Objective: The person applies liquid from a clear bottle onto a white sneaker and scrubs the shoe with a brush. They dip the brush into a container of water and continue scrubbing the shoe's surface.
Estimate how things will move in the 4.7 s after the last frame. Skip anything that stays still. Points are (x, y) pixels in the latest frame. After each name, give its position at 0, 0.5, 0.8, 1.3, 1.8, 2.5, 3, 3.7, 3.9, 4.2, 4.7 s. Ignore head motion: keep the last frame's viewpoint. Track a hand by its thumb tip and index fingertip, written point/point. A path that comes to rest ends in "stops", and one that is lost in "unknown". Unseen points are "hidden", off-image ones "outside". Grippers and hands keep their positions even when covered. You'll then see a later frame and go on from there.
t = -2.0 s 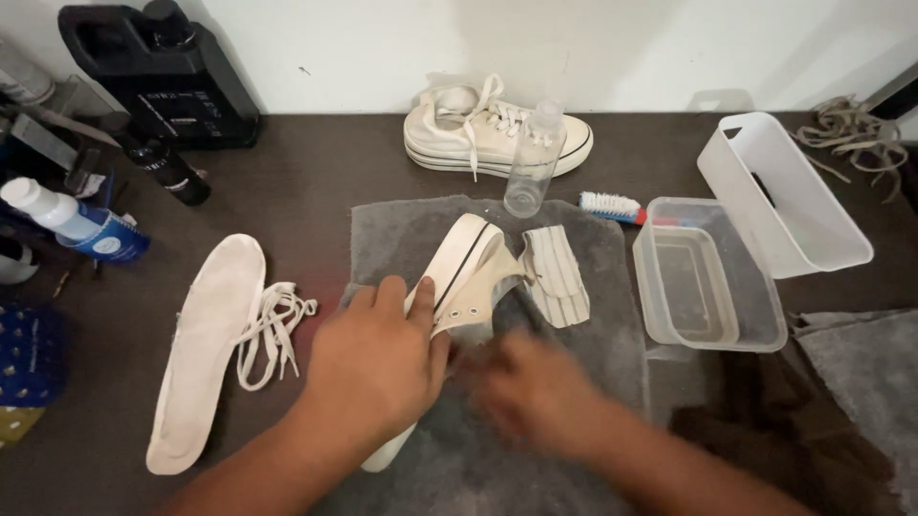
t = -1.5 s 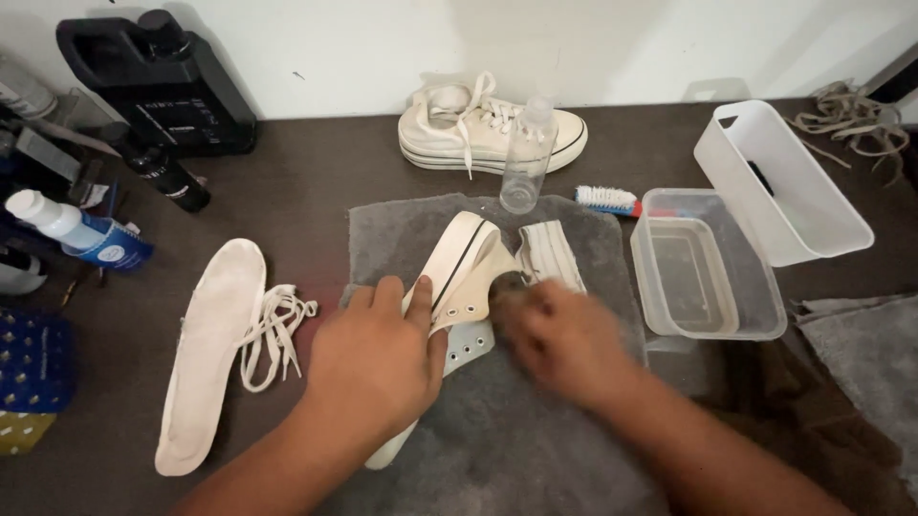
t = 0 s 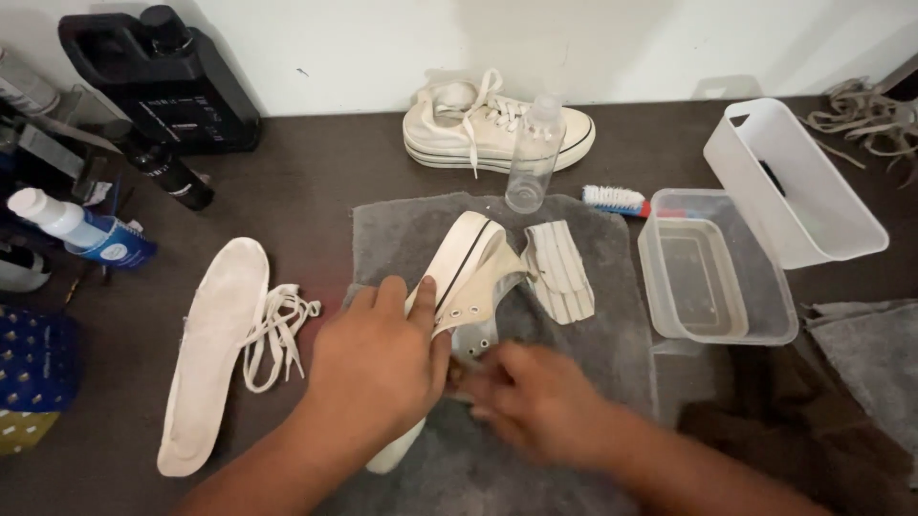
brown wooden shoe brush: (470, 380) (517, 301) (517, 305) (474, 384) (518, 301) (515, 298) (470, 366) (488, 342) (471, 370) (476, 348) (516, 302)
right hand: (476, 411)/(454, 381) (524, 328)/(529, 305) (517, 348)/(529, 345) (481, 411)/(456, 383) (516, 344)/(507, 308) (519, 334)/(511, 295) (483, 400)/(461, 370) (498, 367)/(491, 357) (477, 407)/(459, 384) (491, 395)/(486, 383) (518, 337)/(505, 309)

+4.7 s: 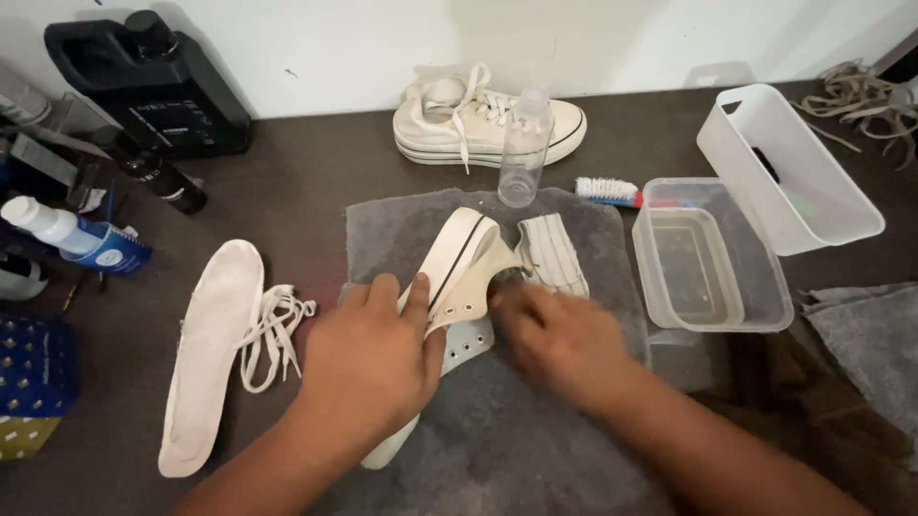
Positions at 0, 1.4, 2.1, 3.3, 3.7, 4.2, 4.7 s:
brown wooden shoe brush: (511, 297) (471, 345) (473, 339) (464, 374) (481, 334) (477, 341) (511, 295)
right hand: (513, 332)/(500, 304) (473, 380)/(464, 353) (484, 372)/(476, 354) (463, 402)/(442, 376) (490, 354)/(482, 346) (477, 379)/(470, 359) (503, 330)/(501, 295)

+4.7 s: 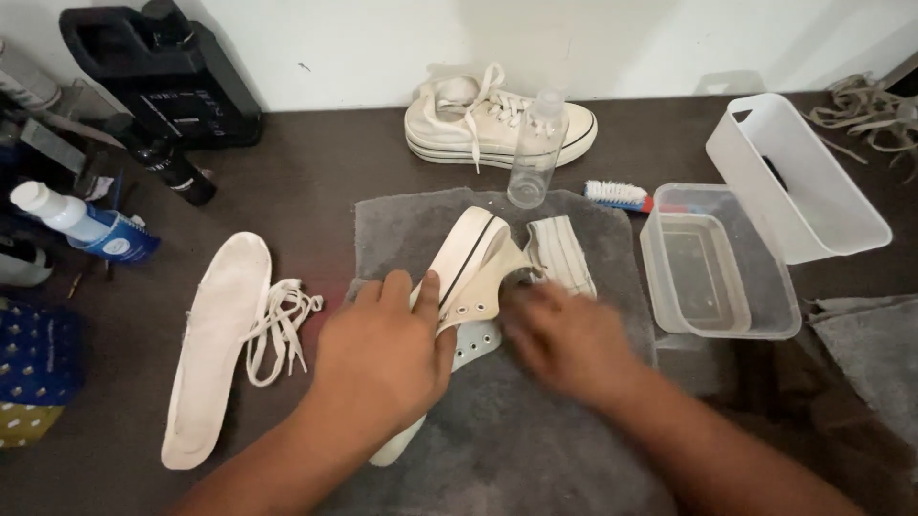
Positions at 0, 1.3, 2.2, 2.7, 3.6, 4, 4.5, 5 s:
brown wooden shoe brush: (519, 297) (519, 299) (483, 344) (480, 346) (520, 296) (518, 298) (485, 348) (518, 313)
right hand: (510, 332)/(509, 297) (516, 327)/(515, 294) (488, 377)/(505, 369) (492, 389)/(484, 374) (513, 324)/(509, 289) (508, 340)/(509, 298) (491, 386)/(512, 379) (514, 352)/(511, 327)

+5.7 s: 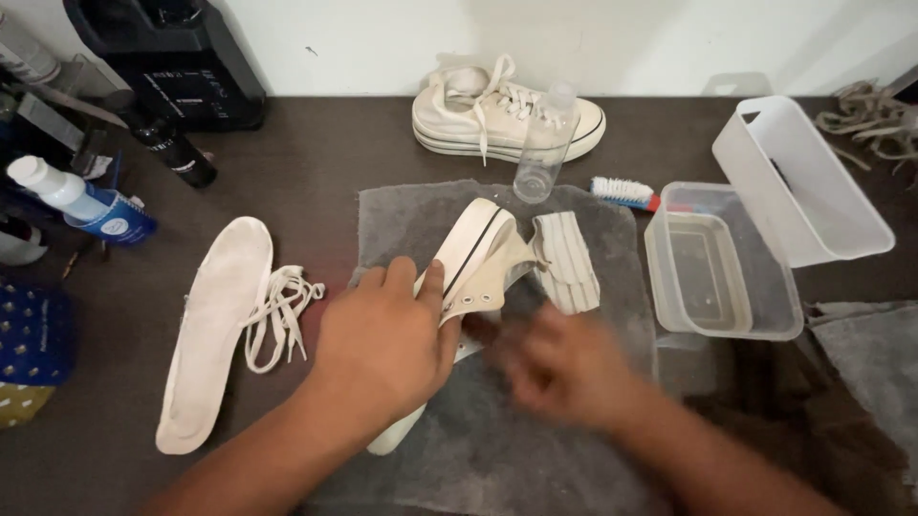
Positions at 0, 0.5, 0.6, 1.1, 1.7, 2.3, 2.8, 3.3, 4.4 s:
brown wooden shoe brush: (493, 335) (526, 310) (519, 321) (487, 347) (481, 371) (478, 372) (525, 290) (480, 358) (525, 288)
right hand: (511, 365)/(500, 338) (543, 343)/(530, 308) (535, 354)/(522, 318) (512, 372)/(505, 355) (492, 401)/(487, 375) (481, 402)/(462, 358) (522, 324)/(522, 285) (476, 388)/(464, 356) (525, 320)/(522, 296)

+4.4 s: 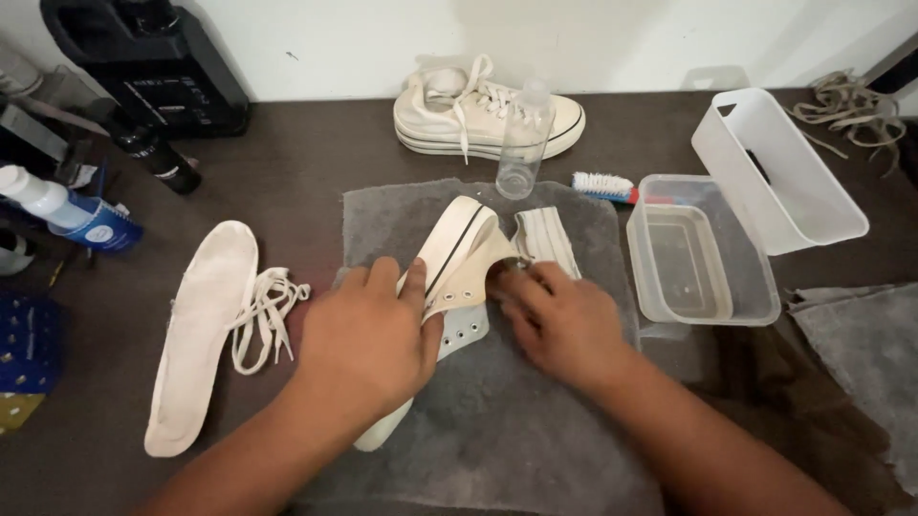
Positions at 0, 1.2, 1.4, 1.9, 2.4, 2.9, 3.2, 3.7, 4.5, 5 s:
brown wooden shoe brush: (508, 281) (457, 355) (502, 297) (473, 326) (465, 341) (499, 298) (489, 316) (462, 358) (503, 300) (471, 342)
right hand: (509, 312)/(505, 289) (459, 389)/(443, 357) (493, 342)/(501, 325) (479, 351)/(463, 324) (466, 375)/(480, 363) (497, 325)/(513, 312) (489, 337)/(505, 318) (463, 390)/(468, 377) (499, 332)/(492, 289) (479, 376)/(477, 355)

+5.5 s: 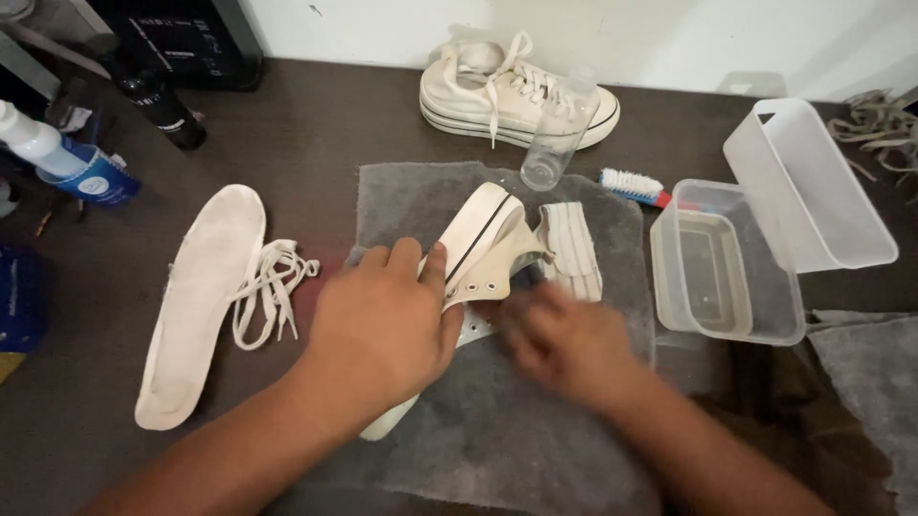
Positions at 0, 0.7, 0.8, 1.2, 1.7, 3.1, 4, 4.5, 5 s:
brown wooden shoe brush: (508, 311) (532, 288) (491, 332) (482, 362) (531, 285) (472, 356) (513, 304) (487, 319) (491, 318)
right hand: (512, 337)/(505, 305) (540, 321)/(540, 282) (501, 365)/(524, 359) (502, 391)/(505, 374) (536, 323)/(532, 276) (465, 386)/(482, 372) (506, 346)/(507, 333) (503, 345)/(524, 347) (496, 365)/(513, 352)

